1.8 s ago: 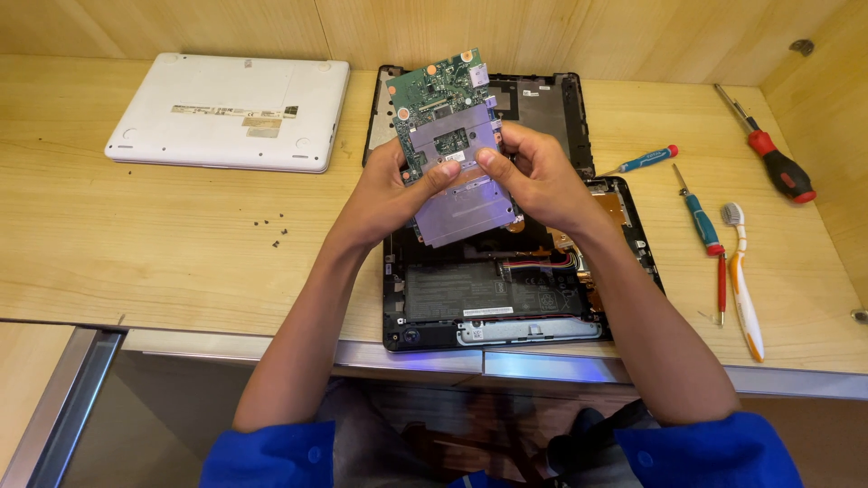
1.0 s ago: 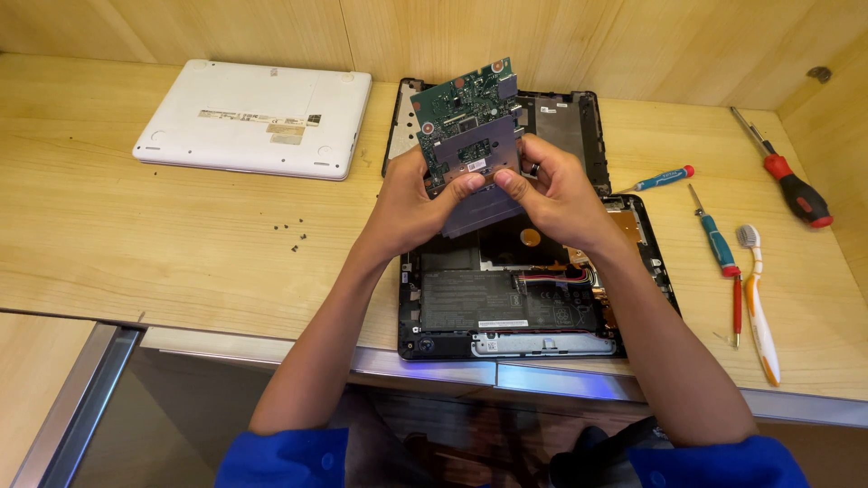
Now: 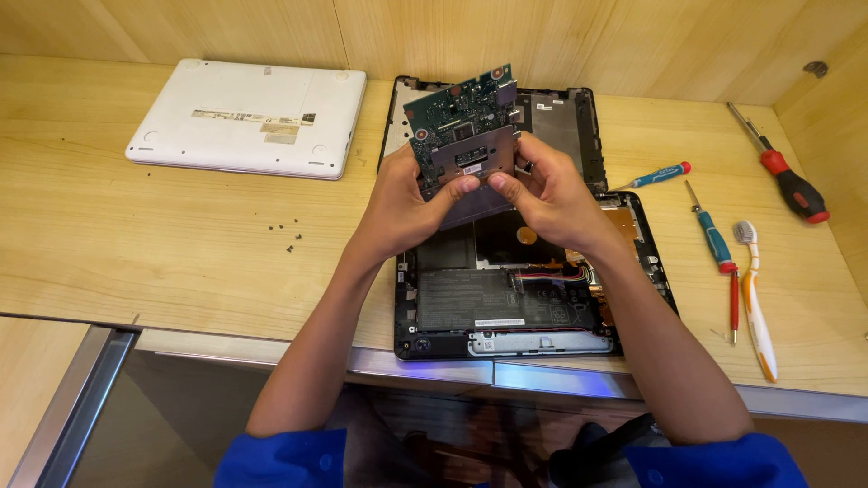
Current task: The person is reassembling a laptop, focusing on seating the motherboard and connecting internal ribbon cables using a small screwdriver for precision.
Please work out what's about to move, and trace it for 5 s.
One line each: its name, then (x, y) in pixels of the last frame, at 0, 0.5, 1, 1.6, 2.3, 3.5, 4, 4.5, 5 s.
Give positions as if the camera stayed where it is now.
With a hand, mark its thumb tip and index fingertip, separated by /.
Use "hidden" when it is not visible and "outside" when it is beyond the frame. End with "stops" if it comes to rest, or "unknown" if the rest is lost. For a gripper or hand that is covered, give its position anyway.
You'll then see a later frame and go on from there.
green motherboard with metal heat shield: (467, 149) (463, 147) (478, 172) (481, 173) (485, 180) stops
left hand: (473, 173)/(466, 163) (469, 179)/(463, 165) (493, 187)/(484, 173) (458, 153)/(467, 176) (447, 180)/(443, 195) (445, 178)/(440, 198) (445, 178)/(448, 198) (446, 177)/(456, 191) (457, 172)/(455, 199)
right hand: (489, 173)/(489, 175) (489, 178)/(491, 154) (503, 157)/(518, 124) (502, 147)/(522, 107) (504, 150)/(512, 138) stops

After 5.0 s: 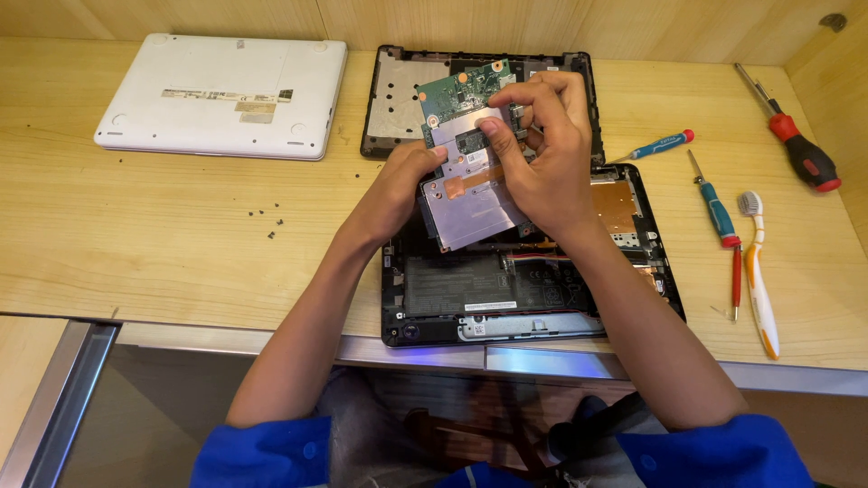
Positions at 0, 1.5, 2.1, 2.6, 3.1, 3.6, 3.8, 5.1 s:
left hand: (442, 146)/(441, 176) (459, 158)/(451, 183) (459, 158)/(451, 182) (460, 157)/(452, 194) (461, 157)/(451, 183) (461, 157)/(454, 179) (461, 156)/(453, 179) (453, 148)/(464, 147)
right hand: (486, 117)/(493, 103) (482, 120)/(493, 107) (484, 119)/(492, 105) (484, 119)/(492, 105) (482, 120)/(493, 104) (483, 119)/(493, 104) (484, 121)/(494, 105) (509, 120)/(515, 81)

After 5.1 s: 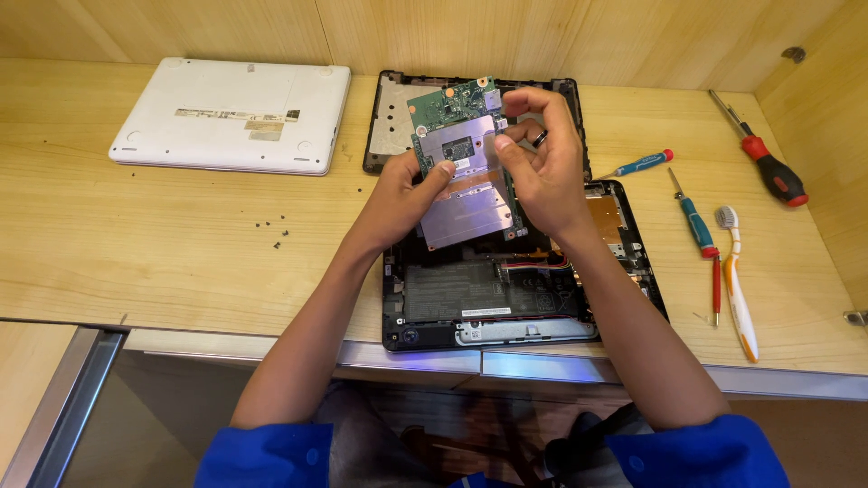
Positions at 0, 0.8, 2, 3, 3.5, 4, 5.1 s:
green motherboard with metal heat shield: (461, 163) (400, 129) (356, 89) (386, 102) (412, 112) (468, 134) (497, 136)
left hand: (450, 163)/(461, 163) (388, 130)/(400, 132) (338, 87)/(329, 117) (376, 98)/(387, 104) (403, 102)/(411, 120) (458, 142)/(456, 158) (485, 153)/(484, 163)
right hand: (501, 138)/(506, 103) (649, 141)/(656, 120) (803, 296)/(813, 288) (670, 191)/(674, 188) (677, 165)/(688, 172) (501, 156)/(519, 138) (514, 171)/(512, 170)

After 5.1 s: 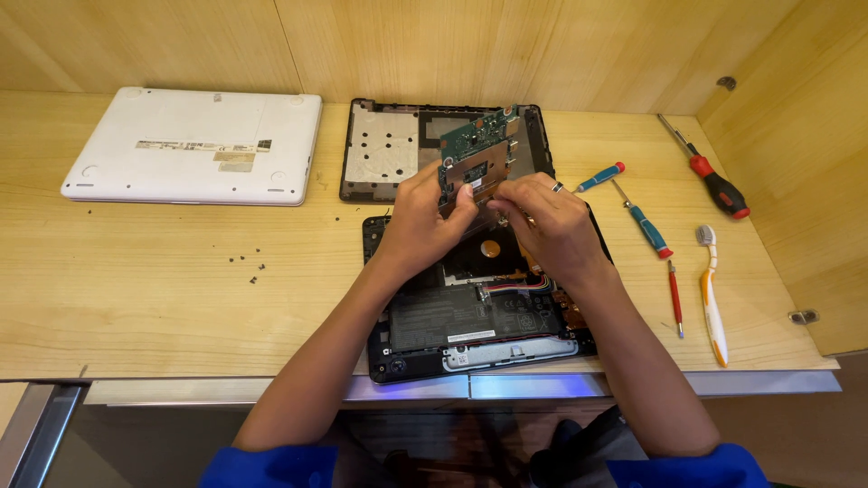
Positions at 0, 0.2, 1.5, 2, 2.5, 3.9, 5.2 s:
green motherboard with metal heat shield: (479, 165) (485, 173) (462, 179) (470, 171) (478, 173) (479, 176) (493, 179)
right hand: (497, 198)/(495, 198) (501, 200)/(507, 191) (514, 182)/(513, 182) (500, 200)/(506, 188) (500, 199)/(513, 184) (502, 200)/(513, 186) (507, 206)/(519, 186)

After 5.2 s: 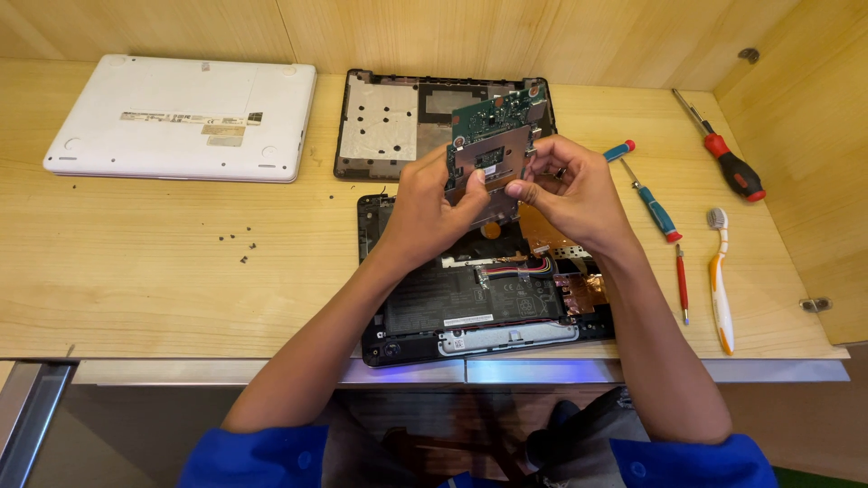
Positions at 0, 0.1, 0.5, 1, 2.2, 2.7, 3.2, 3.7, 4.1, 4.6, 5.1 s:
green motherboard with metal heat shield: (494, 156) (494, 156) (486, 160) (487, 162) (484, 163) (484, 163) (483, 162) (479, 164) (475, 180) (446, 155) (458, 149)
left hand: (479, 171)/(479, 181) (480, 172)/(480, 181) (472, 166)/(472, 182) (473, 162)/(473, 187) (478, 154)/(473, 181) (480, 151)/(477, 179) (477, 154)/(472, 179) (473, 158)/(471, 180) (461, 168)/(465, 185) (434, 150)/(440, 164) (442, 145)/(445, 165)
right hand: (508, 186)/(521, 165) (507, 186)/(519, 166) (509, 191)/(522, 169) (512, 194)/(524, 170) (514, 194)/(524, 177) (510, 192)/(521, 175) (508, 193)/(521, 177) (509, 187)/(518, 172) (516, 178)/(505, 174) (514, 200)/(512, 189) (485, 292)/(485, 290)

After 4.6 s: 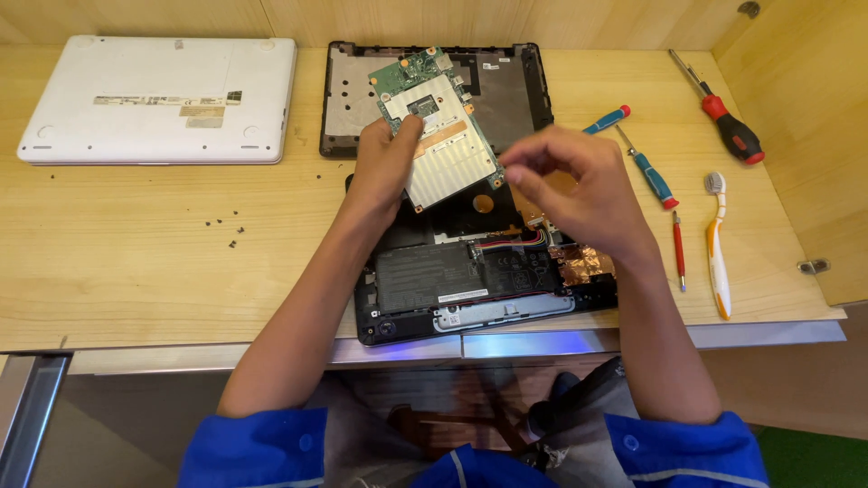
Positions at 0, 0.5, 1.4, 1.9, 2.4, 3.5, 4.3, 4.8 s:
green motherboard with metal heat shield: (434, 129) (446, 122) (485, 141) (492, 142) (493, 140) (466, 145) (482, 178) (489, 204)
left hand: (422, 125)/(428, 139) (429, 118)/(433, 140) (474, 147)/(467, 162) (477, 152)/(477, 161) (479, 152)/(477, 167) (456, 144)/(449, 169) (474, 171)/(473, 186) (487, 193)/(489, 204)
right hand: (504, 172)/(502, 161) (478, 269)/(478, 266) (513, 175)/(515, 173) (506, 168)/(511, 172) (509, 165)/(517, 170) (502, 169)/(503, 170) (572, 198)/(571, 197) (545, 228)/(545, 229)

